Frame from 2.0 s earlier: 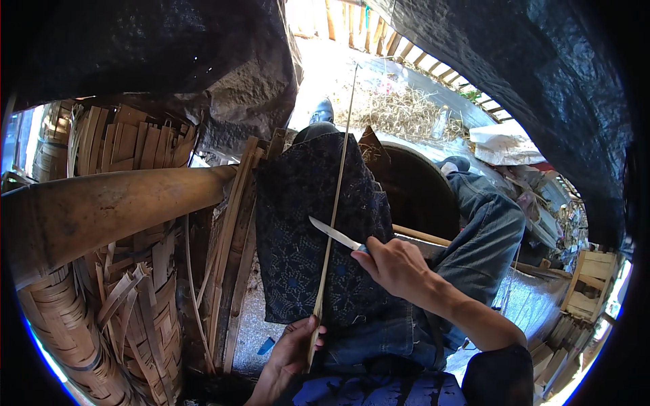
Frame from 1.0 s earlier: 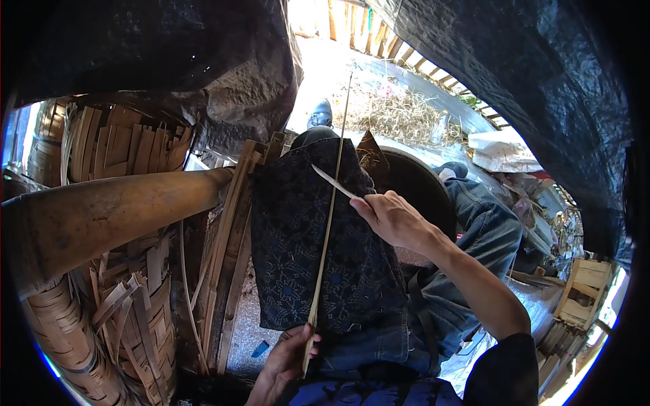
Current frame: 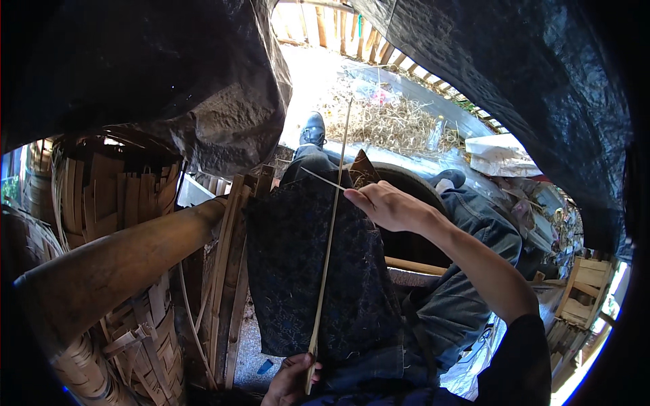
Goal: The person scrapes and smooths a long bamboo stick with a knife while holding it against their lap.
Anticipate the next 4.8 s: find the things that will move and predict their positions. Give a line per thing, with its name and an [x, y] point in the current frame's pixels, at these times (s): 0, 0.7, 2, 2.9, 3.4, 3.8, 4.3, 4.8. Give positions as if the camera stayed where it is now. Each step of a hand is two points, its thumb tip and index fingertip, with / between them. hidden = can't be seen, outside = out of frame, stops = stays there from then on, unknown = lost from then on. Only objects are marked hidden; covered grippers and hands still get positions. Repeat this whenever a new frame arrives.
long thin bamboo stick: [329, 244] [333, 242] [333, 227] [331, 276] [329, 284] [332, 272] stops
knife with blue handle: [342, 189] [343, 174] [375, 103] [351, 287] [353, 249] [361, 268] [356, 243] [356, 255]
left hand: [310, 358]/[313, 358] [311, 362]/[315, 361] [310, 357]/[312, 359] [305, 326]/[322, 348] [305, 338]/[315, 360] [302, 337]/[316, 362] [301, 339]/[299, 362] [298, 350]/[306, 374]
right hand: [351, 191]/[372, 211] [348, 177]/[364, 192] [374, 101]/[377, 130] [353, 296]/[374, 294] [355, 257]/[374, 263] [363, 277]/[374, 277] [360, 251]/[373, 259] [361, 264]/[370, 272]

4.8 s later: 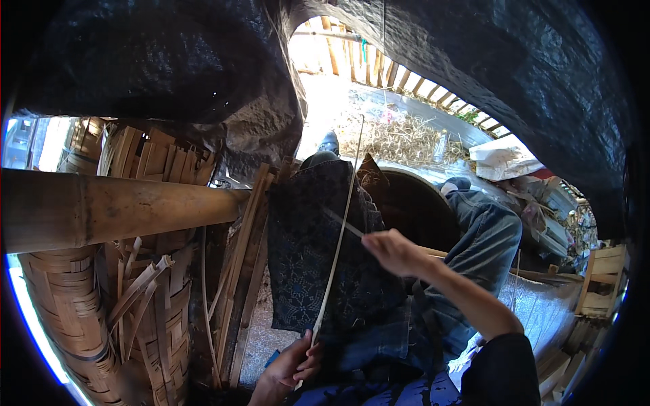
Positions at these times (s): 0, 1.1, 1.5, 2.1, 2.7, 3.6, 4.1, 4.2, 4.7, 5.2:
long thin bamboo stick: [337, 251] [334, 247] [334, 251] [334, 247] [337, 249] [334, 264] [326, 271] stops
knife with blue handle: [360, 233] [352, 242] [351, 241] [350, 233] [355, 243] [362, 230] [350, 226] [351, 219] [358, 219] [354, 189]
left hand: [305, 329]/[311, 353] [312, 317]/[319, 345] [310, 317]/[315, 344] [310, 319]/[316, 347] [307, 327]/[314, 354] [298, 341]/[304, 370] [290, 354]/[299, 381] [290, 361]/[302, 379] [288, 347]/[300, 356] [290, 364]/[300, 375]
right hand: [363, 239]/[373, 252] [352, 249]/[374, 258] [353, 247]/[375, 260] [351, 239]/[372, 252] [355, 252]/[378, 264] [367, 231]/[380, 246] [352, 233]/[373, 246] [353, 227]/[373, 239] [359, 220]/[376, 237] [357, 196]/[368, 206]

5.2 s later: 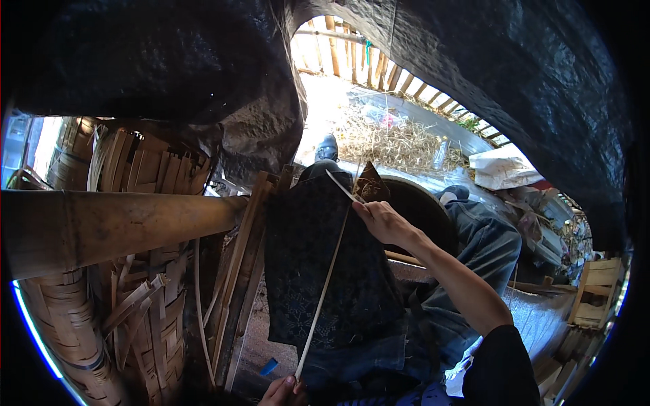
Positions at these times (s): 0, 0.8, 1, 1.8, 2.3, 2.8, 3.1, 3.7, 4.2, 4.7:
long thin bamboo stick: [327, 282] [320, 272] [326, 268] [319, 276] [335, 253] [337, 261] [338, 255] [332, 262] [331, 270] [324, 272]
knife with blue handle: [354, 199] [381, 172] [367, 210] [371, 171] [361, 251] [352, 220] [352, 208] [349, 233] [348, 204] [350, 216]
left hand: [288, 376]/[298, 386] [278, 370]/[291, 381] [288, 365]/[299, 372] [298, 387]/[307, 388] [320, 306]/[320, 320] [326, 306]/[325, 316] [323, 306]/[327, 319] [317, 314]/[320, 326] [315, 334]/[319, 352] [303, 338]/[306, 353]
right hand: [357, 207]/[368, 217] [382, 173]/[387, 202] [373, 212]/[384, 235] [347, 169]/[355, 174] [368, 256]/[380, 268] [354, 222]/[369, 241] [356, 212]/[366, 230] [351, 235]/[368, 252] [352, 208]/[364, 226] [353, 217]/[363, 239]

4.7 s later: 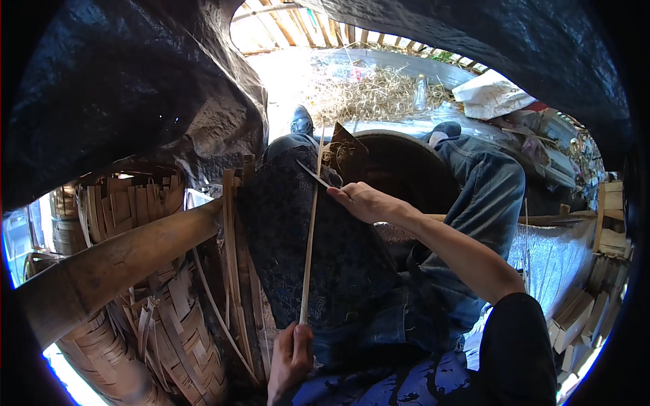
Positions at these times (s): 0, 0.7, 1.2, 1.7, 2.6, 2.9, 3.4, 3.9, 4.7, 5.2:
long thin bamboo stick: [309, 254] [310, 253] [320, 221] [328, 228] [332, 223] [331, 229] [331, 225] [319, 222] [303, 227] [303, 224]
knife with blue handle: [328, 187] [351, 110] [337, 217] [336, 196] [344, 242] [338, 228] [346, 231] [344, 204] [326, 227] [321, 224]
left hand: [301, 324]/[310, 338] [304, 348]/[314, 360] [320, 265]/[318, 274] [332, 267]/[324, 275] [332, 266]/[324, 274] [333, 266]/[327, 275] [332, 266]/[324, 274] [316, 265]/[313, 274] [298, 264]/[312, 280] [299, 266]/[313, 282]
right hand: [330, 188]/[350, 207] [347, 105]/[349, 120] [339, 219]/[362, 226] [332, 198]/[355, 212] [346, 250]/[369, 259] [336, 234]/[361, 245] [346, 241]/[371, 251] [347, 211]/[361, 222] [328, 234]/[360, 243] [321, 231]/[356, 239]

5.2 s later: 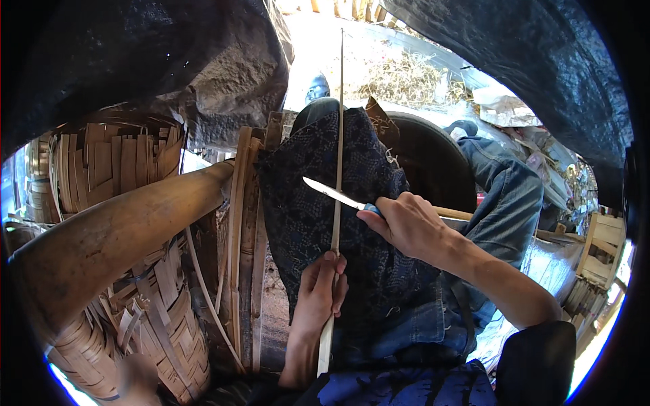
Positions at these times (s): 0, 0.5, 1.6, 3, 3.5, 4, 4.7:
long thin bamboo stick: [337, 203] [341, 199] [350, 202] [364, 210] stops
knife with blue handle: [357, 205] [359, 139] [388, 141] [387, 188] [396, 195] [399, 162] [381, 227]
left hand: [328, 252]/[343, 272] [327, 256]/[341, 278] [343, 248]/[355, 264] [359, 255]/[356, 261] [358, 256]/[359, 261] [362, 256]/[358, 259] [362, 258]/[353, 263]
right hand: [360, 214]/[393, 226] [359, 149]/[378, 167] [392, 146]/[400, 164] [390, 195]/[405, 207] [409, 196]/[414, 207] [407, 168]/[416, 181] [384, 238]/[405, 242]

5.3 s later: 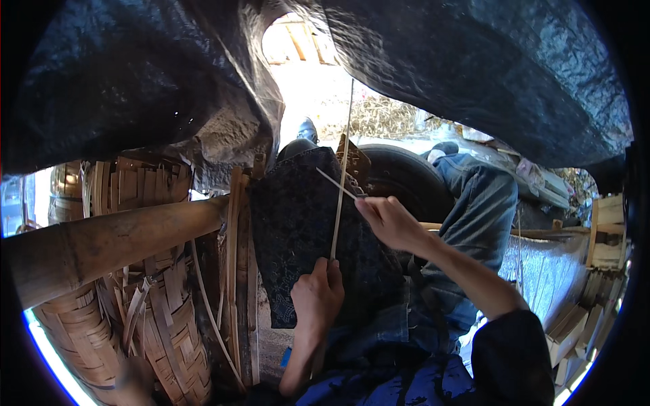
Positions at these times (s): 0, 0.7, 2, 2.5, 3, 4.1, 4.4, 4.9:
long thin bamboo stick: [336, 225] [318, 232] [316, 254] [310, 256] [321, 231] [320, 236] [324, 231] [324, 226]
knife with blue handle: [353, 197] [334, 209] [337, 195] [363, 138] [355, 219] [340, 190] [348, 216] [341, 199]
left hand: [333, 262]/[328, 271] [314, 292]/[324, 306] [305, 331]/[315, 339] [302, 355]/[313, 368] [307, 274]/[319, 288] [309, 284]/[321, 296] [314, 280]/[326, 294] [313, 286]/[326, 301]
right hand: [358, 203]/[371, 221] [339, 212]/[363, 221] [342, 200]/[362, 212] [356, 133]/[365, 148] [362, 220]/[373, 231] [341, 194]/[354, 207] [350, 219]/[367, 227] [344, 199]/[356, 209]

